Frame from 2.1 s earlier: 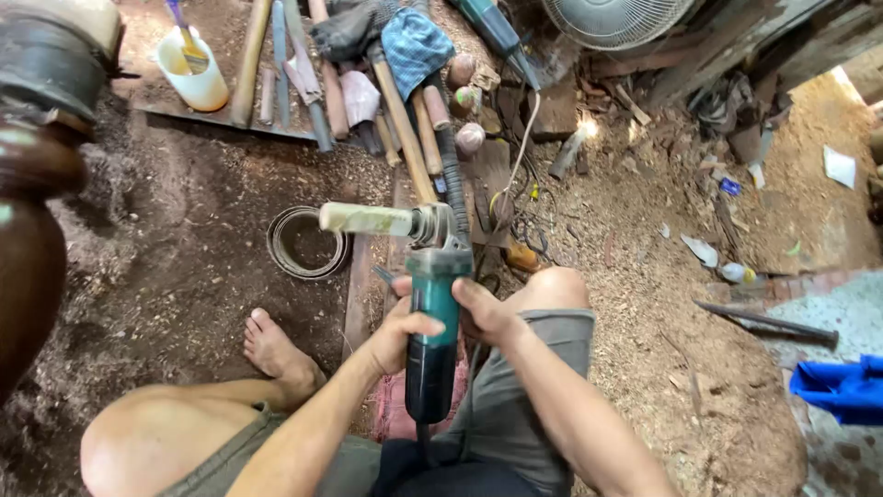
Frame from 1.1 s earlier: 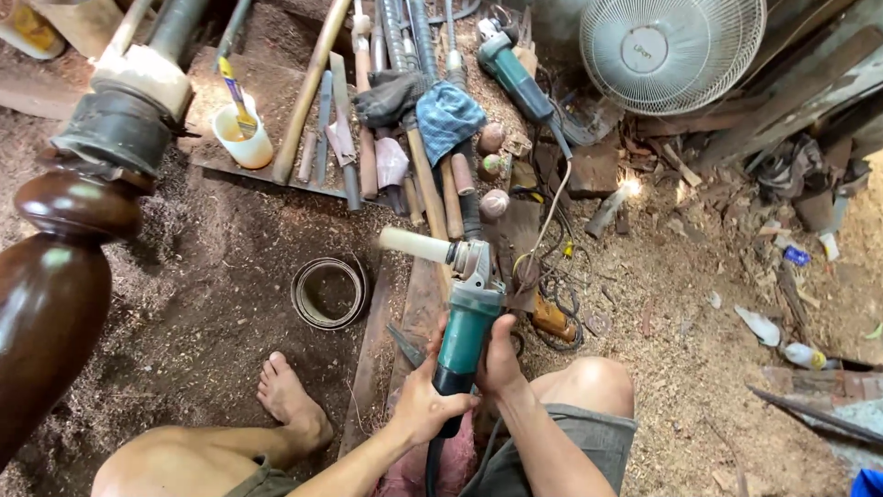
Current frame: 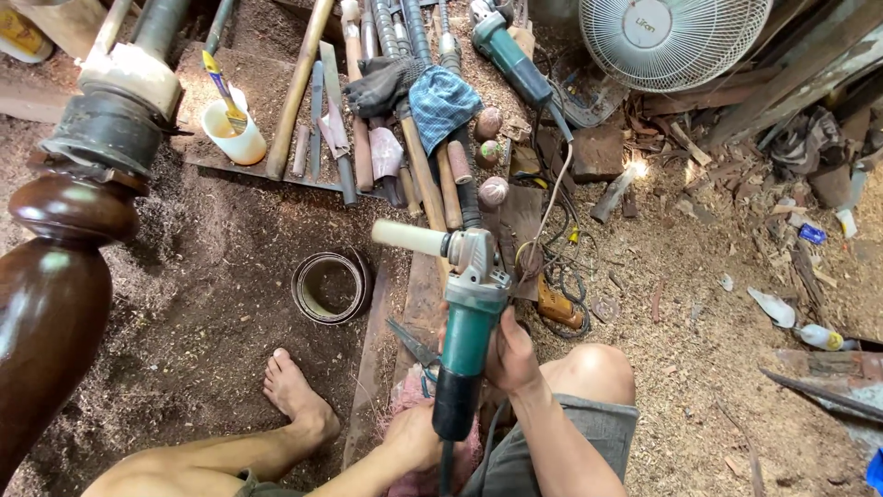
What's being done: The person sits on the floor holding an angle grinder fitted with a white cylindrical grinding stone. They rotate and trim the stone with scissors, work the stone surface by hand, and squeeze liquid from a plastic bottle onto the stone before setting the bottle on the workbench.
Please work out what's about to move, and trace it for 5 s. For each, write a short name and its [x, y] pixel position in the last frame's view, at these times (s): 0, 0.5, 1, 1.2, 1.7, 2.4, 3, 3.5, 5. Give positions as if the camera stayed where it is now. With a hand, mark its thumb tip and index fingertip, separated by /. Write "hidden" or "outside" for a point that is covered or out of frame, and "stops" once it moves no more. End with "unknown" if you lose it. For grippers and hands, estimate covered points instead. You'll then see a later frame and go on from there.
teal angle grinder with white cylindrical stone: [466, 338] [484, 347] [481, 351] [480, 351] [478, 353] [475, 356] [447, 368] stops
left hand: [458, 448]/[451, 423] [453, 385]/[457, 357] [459, 389]/[456, 367] [458, 390]/[455, 368] [456, 391]/[455, 370] [407, 339]/[404, 303] [343, 294]/[333, 270] [344, 294]/[344, 286] [334, 286]/[338, 285]
right hand: [513, 305]/[455, 293] [534, 317]/[451, 290] [526, 317]/[443, 299] [523, 317]/[442, 300] [518, 319]/[441, 306] [514, 322]/[441, 308] [470, 340]/[420, 352] [466, 343]/[420, 360] [467, 343]/[419, 363]

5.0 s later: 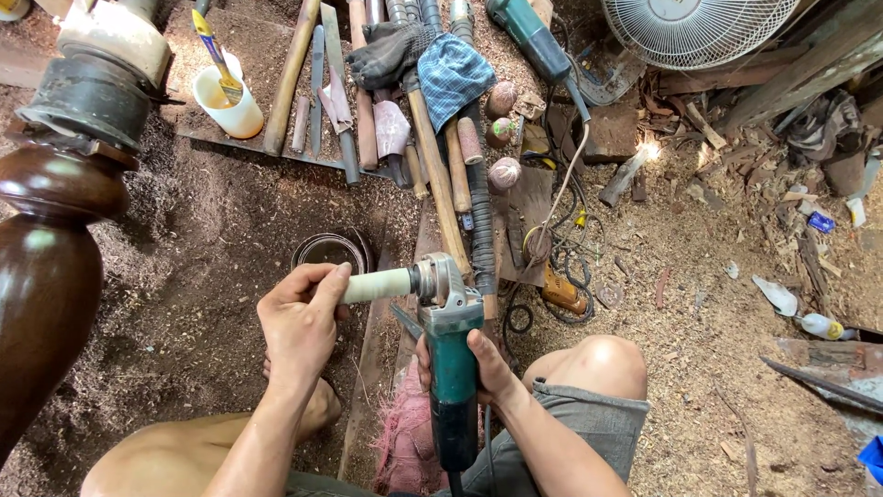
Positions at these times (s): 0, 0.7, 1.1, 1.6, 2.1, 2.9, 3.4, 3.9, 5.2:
left hand: [342, 269]/[345, 269] [327, 273]/[345, 266] [365, 291]/[358, 277] [337, 287]/[342, 257] [307, 274]/[340, 293] [319, 271]/[341, 303] [348, 283]/[355, 269] [343, 285]/[337, 258] [324, 267]/[342, 295]

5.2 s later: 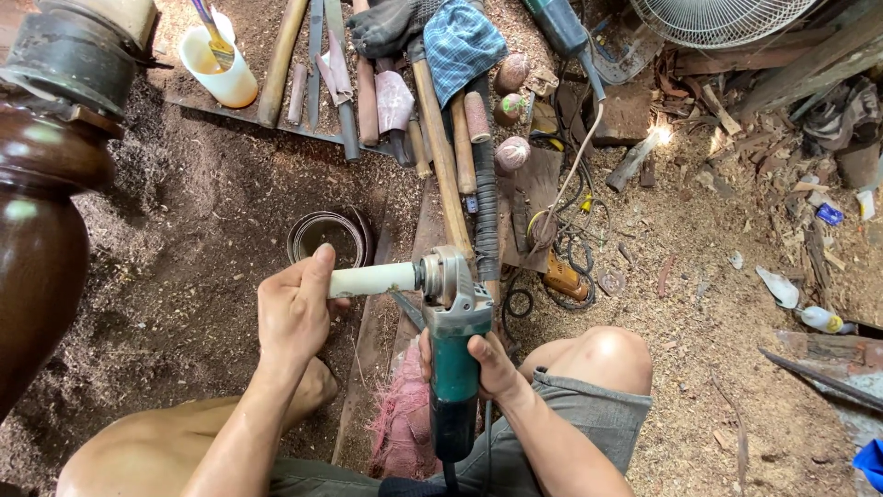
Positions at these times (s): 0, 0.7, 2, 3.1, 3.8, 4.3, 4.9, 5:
teal angle grinder with white cylindrical stone: [454, 355] [455, 366] [437, 355] [466, 318] [474, 325] [477, 323] [509, 322] [507, 324]
scissors with blue handles: [413, 313] [413, 313] [413, 313] [413, 313] [413, 313] [413, 313] [433, 325] [431, 326]
left hand: [324, 253]/[343, 282] [406, 319]/[396, 276] [368, 297]/[358, 254] [480, 385]/[469, 361] [483, 382]/[447, 324] [451, 354]/[456, 337] [435, 343]/[421, 334] [431, 342]/[420, 334]
right hand: [480, 345]/[429, 335] [500, 320]/[419, 337] [475, 311]/[408, 333] [517, 294]/[453, 290] [510, 325]/[463, 278] [514, 318]/[463, 304] [549, 307]/[495, 291] [546, 309]/[495, 288]

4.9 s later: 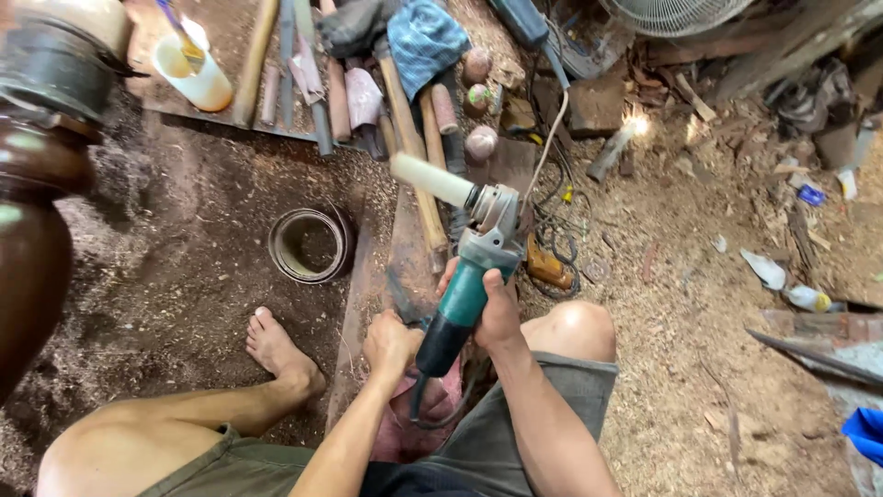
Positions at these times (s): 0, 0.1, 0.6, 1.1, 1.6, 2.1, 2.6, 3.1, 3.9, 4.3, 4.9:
teal angle grinder with white cylindrical stone: [465, 293] [464, 295] [458, 305] [452, 310] [456, 307] [453, 311] [448, 316] [445, 321] [442, 324] [440, 328] [437, 331]
scissors with blue handles: [408, 312] [407, 313] [370, 300] [365, 294] [341, 291] [335, 283] [336, 280] [336, 277] stops
left hand: [413, 331]/[399, 323] [409, 330]/[398, 324] [370, 306]/[364, 300] [342, 314]/[320, 270] [351, 303]/[345, 297] [358, 285]/[366, 280] [360, 280]/[370, 279] [359, 279]/[370, 283] [357, 276]/[369, 289] [354, 275]/[365, 290] [353, 275]/[364, 283]
right hand: [499, 274]/[453, 267] [496, 276]/[454, 264] [507, 278]/[432, 264] [500, 274]/[428, 273] [497, 276]/[438, 271] [485, 283]/[438, 274] [478, 288]/[433, 280] [475, 293]/[430, 288] [472, 297]/[426, 298] [467, 300]/[424, 304] [464, 306]/[420, 314]

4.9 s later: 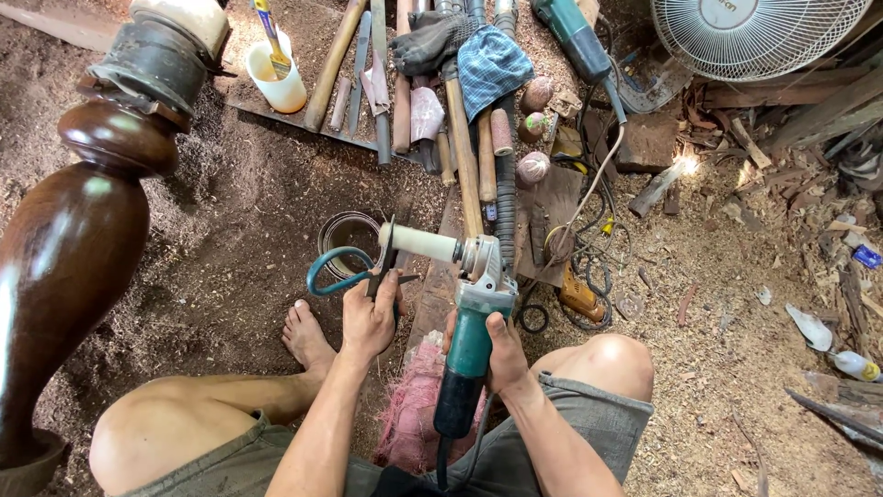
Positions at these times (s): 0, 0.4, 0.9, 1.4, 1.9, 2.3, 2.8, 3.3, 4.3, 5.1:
teal angle grinder with white cylindrical stone: [469, 341] [469, 342] [468, 342] [467, 342] [467, 342] [466, 343] [499, 324] [556, 337] [503, 297] [481, 335]
scissors with blue handles: [374, 272] [374, 272] [374, 272] [374, 270] [375, 271] [375, 270] [382, 283] [384, 282] [436, 333] [436, 333]
left hand: [393, 275]/[402, 285] [392, 274]/[403, 278] [394, 275]/[402, 280] [394, 273]/[403, 281] [395, 273]/[402, 287] [394, 272]/[400, 289] [399, 300]/[402, 316] [399, 287]/[401, 297] [475, 346]/[491, 343] [478, 359]/[450, 344]
right hand: [500, 320]/[454, 322] [499, 319]/[453, 321] [498, 318]/[453, 320] [496, 317]/[453, 319] [496, 317]/[455, 313] [494, 320]/[453, 316] [541, 311]/[487, 281] [623, 321]/[532, 294] [546, 279]/[509, 263] [527, 316]/[458, 287]

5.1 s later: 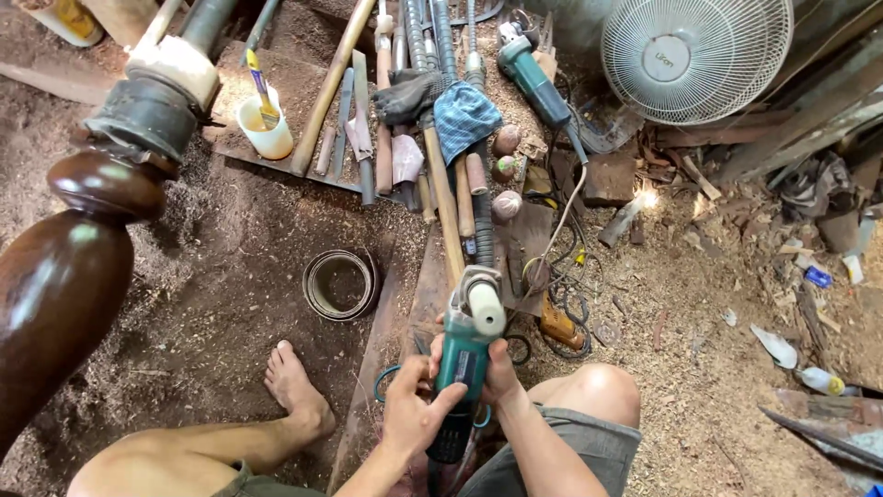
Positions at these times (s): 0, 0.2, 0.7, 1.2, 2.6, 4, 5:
teal angle grinder with white cylindrical stone: [462, 366] [459, 368] [390, 355] [393, 361] [428, 376] [423, 354] [426, 327]
scissors with blue handles: [418, 362] [418, 362] [453, 372] [464, 376] [619, 264] [547, 272] [533, 273]
left hand: [461, 389]/[433, 376] [475, 401]/[441, 377] [415, 383]/[384, 347] [413, 382]/[383, 361] [441, 345]/[413, 305] [449, 326]/[434, 301] [450, 316]/[433, 292]
right hand: [505, 345]/[439, 319] [498, 350]/[434, 324] [436, 343]/[441, 344] [490, 407]/[498, 379] [640, 271]/[603, 257] [573, 260]/[554, 259] [552, 262]/[539, 263]

